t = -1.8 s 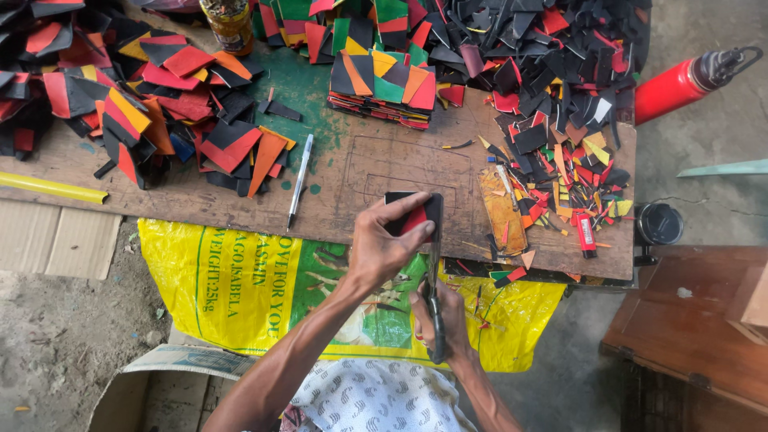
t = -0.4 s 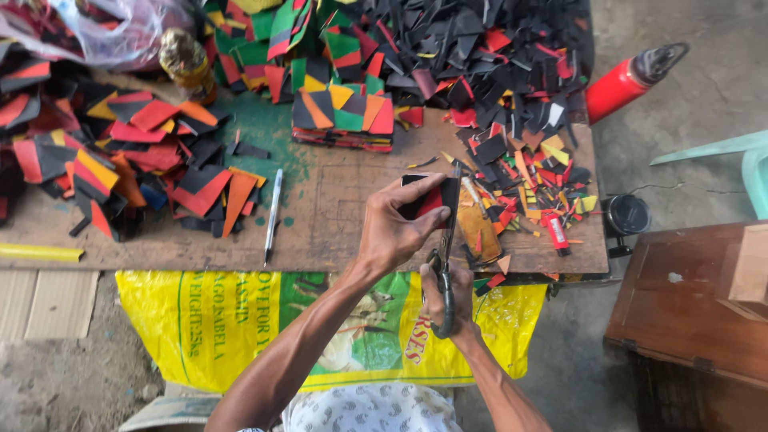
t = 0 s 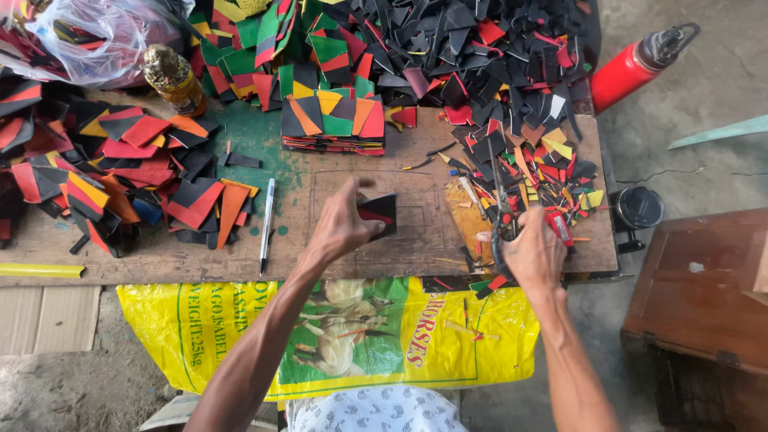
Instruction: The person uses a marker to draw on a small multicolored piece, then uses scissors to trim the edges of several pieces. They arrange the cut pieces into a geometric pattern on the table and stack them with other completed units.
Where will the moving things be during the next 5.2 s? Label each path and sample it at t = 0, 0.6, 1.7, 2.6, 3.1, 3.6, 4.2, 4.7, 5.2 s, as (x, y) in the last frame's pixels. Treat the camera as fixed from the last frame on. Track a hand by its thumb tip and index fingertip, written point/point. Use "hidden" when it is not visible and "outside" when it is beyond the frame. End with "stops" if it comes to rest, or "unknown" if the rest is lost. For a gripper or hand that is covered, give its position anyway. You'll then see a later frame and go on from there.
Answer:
black-handled scissors: (502, 216) (492, 219) (489, 226) stops
black piece with red triangle: (377, 216) (387, 234) (401, 226) (398, 228) (400, 229) (399, 227) stops
left hand: (380, 226)/(373, 185) (379, 262)/(365, 206) (381, 249)/(375, 201) (379, 245)/(383, 221) (382, 251)/(383, 222) (385, 249)/(386, 220) (373, 238)/(375, 215) (378, 246)/(375, 203) (378, 244)/(376, 203)
right hand: (477, 237)/(516, 226) (485, 239)/(487, 224) (418, 247)/(421, 241) (414, 247)/(417, 239) (431, 243)/(428, 236) (415, 244)/(417, 235) (412, 246)/(405, 224) (405, 247)/(404, 228) (404, 245)/(403, 227)

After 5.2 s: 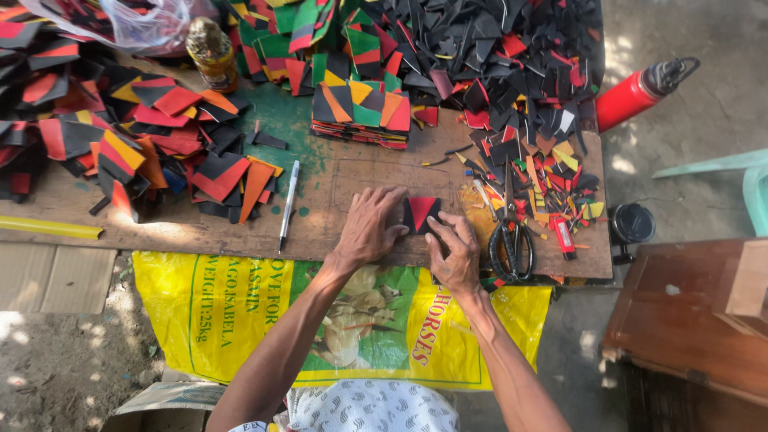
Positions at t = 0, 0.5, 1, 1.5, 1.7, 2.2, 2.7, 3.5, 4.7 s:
pointed green piece with black and red stripes: hidden hidden hidden hidden hidden hidden outside outside (394, 207)
black piece with red L-shaped border: (220, 175) (220, 175) (220, 175) (220, 175) (222, 179) (235, 187) hidden hidden (242, 193)
left hand: (403, 233)/(405, 193) (405, 232)/(412, 208) (335, 239)/(340, 217) (180, 194)/(156, 188) (232, 195)/(185, 171) (215, 186)/(192, 162) (299, 12)/(280, 21) (276, 7)/outside (383, 217)/(375, 212)
right hand: (429, 236)/(430, 218) (419, 221)/(416, 207) (414, 228)/(410, 203) (410, 227)/(405, 203) (411, 224)/(406, 203) (413, 219)/(409, 198) (409, 219)/(408, 195) (409, 218)/(410, 197) (411, 228)/(409, 210)

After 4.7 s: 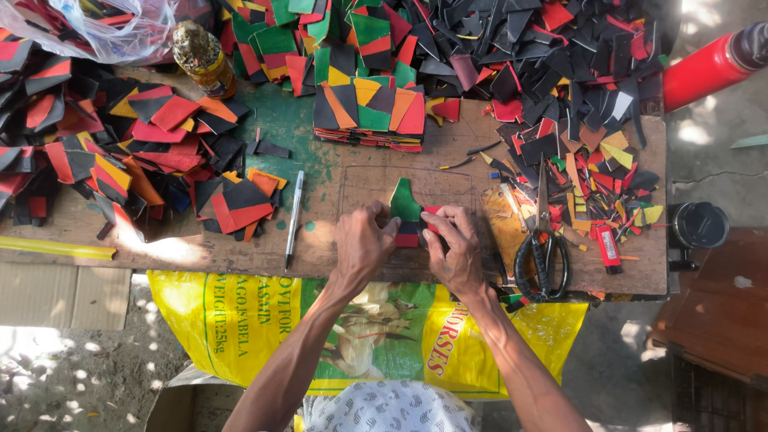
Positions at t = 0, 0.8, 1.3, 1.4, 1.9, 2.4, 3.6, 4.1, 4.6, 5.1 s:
black-handled scissors: (541, 232) (541, 232) (544, 230) (547, 230) (592, 254) (452, 299) (530, 202) stops
small tapered green, red and black piece: hidden hidden hidden hidden hidden hidden hidden outside outside (353, 156)
left hand: (397, 220)/(388, 214) (373, 236)/(366, 217) (347, 232)/(352, 220) (348, 230)/(352, 219) (354, 228)/(354, 215) (401, 211)/(382, 184) (374, 37)/(371, 2) outside outside (351, 139)/(344, 110)
right hand: (427, 233)/(425, 214) (421, 239)/(425, 213) (542, 256)/(550, 237) (543, 265)/(561, 243) (559, 300)/(565, 269) (462, 347)/(446, 328) (413, 223)/(414, 206) stops

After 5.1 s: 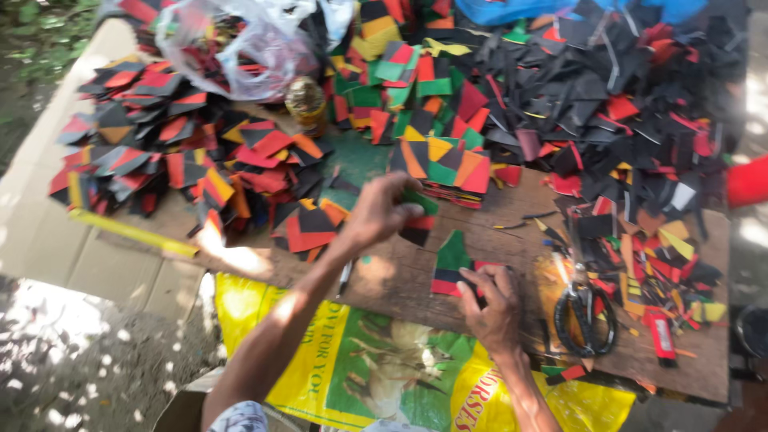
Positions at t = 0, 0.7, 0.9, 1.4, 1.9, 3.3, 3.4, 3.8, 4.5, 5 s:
black piece with red L-shaped border: (310, 229) (309, 232) (308, 236) (401, 270) (407, 281) (396, 279) (396, 279) (392, 278) (420, 282) (302, 203)
black piece with brown triangle: hidden hidden hidden (280, 229) (280, 229) (278, 241) (272, 238) (257, 236) (388, 319) (366, 265)
left hand: (419, 203)/(417, 178) (309, 254)/(282, 219) (302, 246)/(286, 228) (390, 251)/(396, 224) (402, 259)/(414, 244) (272, 235)/(265, 218) (269, 229)/(260, 215) (265, 228)/(264, 223) (392, 311)/(397, 297) (353, 261)/(351, 250)
right hand: (462, 285)/(465, 270) (459, 293)/(462, 279) (459, 292)/(461, 277) (463, 288)/(463, 273) (469, 286)/(464, 270) (467, 286)/(463, 271) (467, 290)/(464, 275) (393, 300)/(393, 261) (431, 271)/(429, 257) (537, 309)/(541, 295)

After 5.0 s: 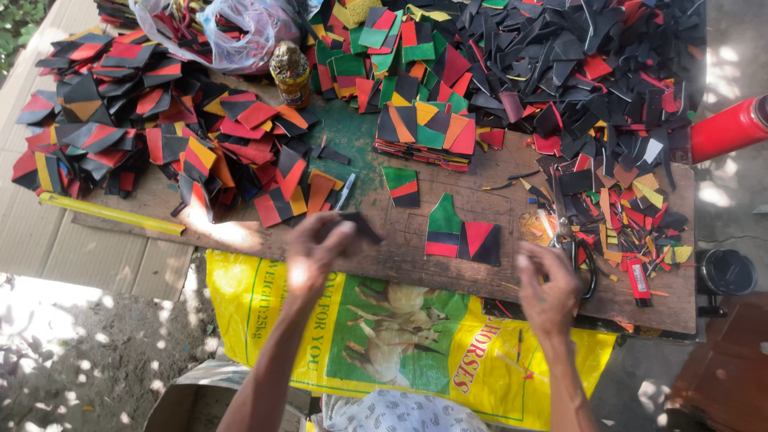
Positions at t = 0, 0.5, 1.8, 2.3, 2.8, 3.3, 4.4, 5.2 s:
black-handled scissors: (564, 238) (543, 241) (481, 323) (480, 324) (476, 330) (446, 338) (444, 329) (447, 331)
black piece with brown triangle: (358, 229) (411, 229) (423, 228) (418, 232) (421, 229) (426, 246) (431, 254) (433, 263)
left hand: (345, 227)/(341, 218) (389, 224)/(398, 218) (407, 220)/(415, 210) (408, 224)/(411, 212) (412, 225)/(416, 214) (430, 244)/(428, 227) (438, 260)/(438, 236) (441, 263)/(442, 238)
right hand: (521, 258)/(523, 245) (550, 279)/(567, 260) (460, 358)/(469, 341) (460, 358)/(468, 341) (458, 365)/(464, 348) (420, 359)/(426, 347) (418, 337)/(428, 340) (430, 342)/(432, 349)

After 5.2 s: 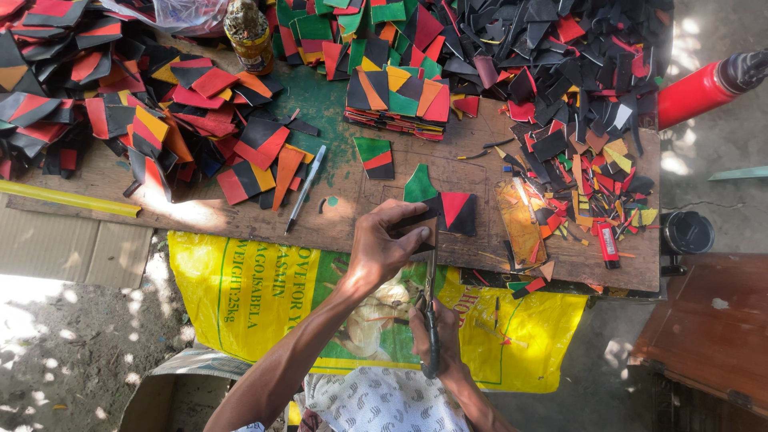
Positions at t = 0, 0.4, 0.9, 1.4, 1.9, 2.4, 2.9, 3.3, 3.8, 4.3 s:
black-handled scissors: (430, 300) (431, 307) (445, 296) (469, 281) (535, 232) stops
pointed green piece with black and red stripes: (420, 190) (420, 190) (420, 190) (420, 190) (420, 190) (423, 196) (368, 150) stops
black piece with brown triangle: (416, 232) (419, 231) (437, 245) (479, 222) (392, 212) (388, 217) (401, 210) (412, 204) (398, 200) (394, 198)
left hand: (424, 232)/(425, 206) (427, 234)/(429, 205) (444, 252)/(448, 221) (480, 232)/(488, 203) (413, 194)/(399, 177) (417, 199)/(405, 193) (362, 159)/(356, 140) (377, 189)/(377, 159) (370, 224)/(357, 187) (371, 223)/(361, 187)
right hand: (412, 312)/(415, 318) (412, 312)/(416, 321) (423, 304)/(424, 304) (449, 282)/(450, 298) (519, 246)/(553, 232) (490, 229)/(497, 217) (463, 229)/(468, 215) (440, 239)/(443, 224) (407, 228)/(407, 175) (416, 208)/(422, 165)

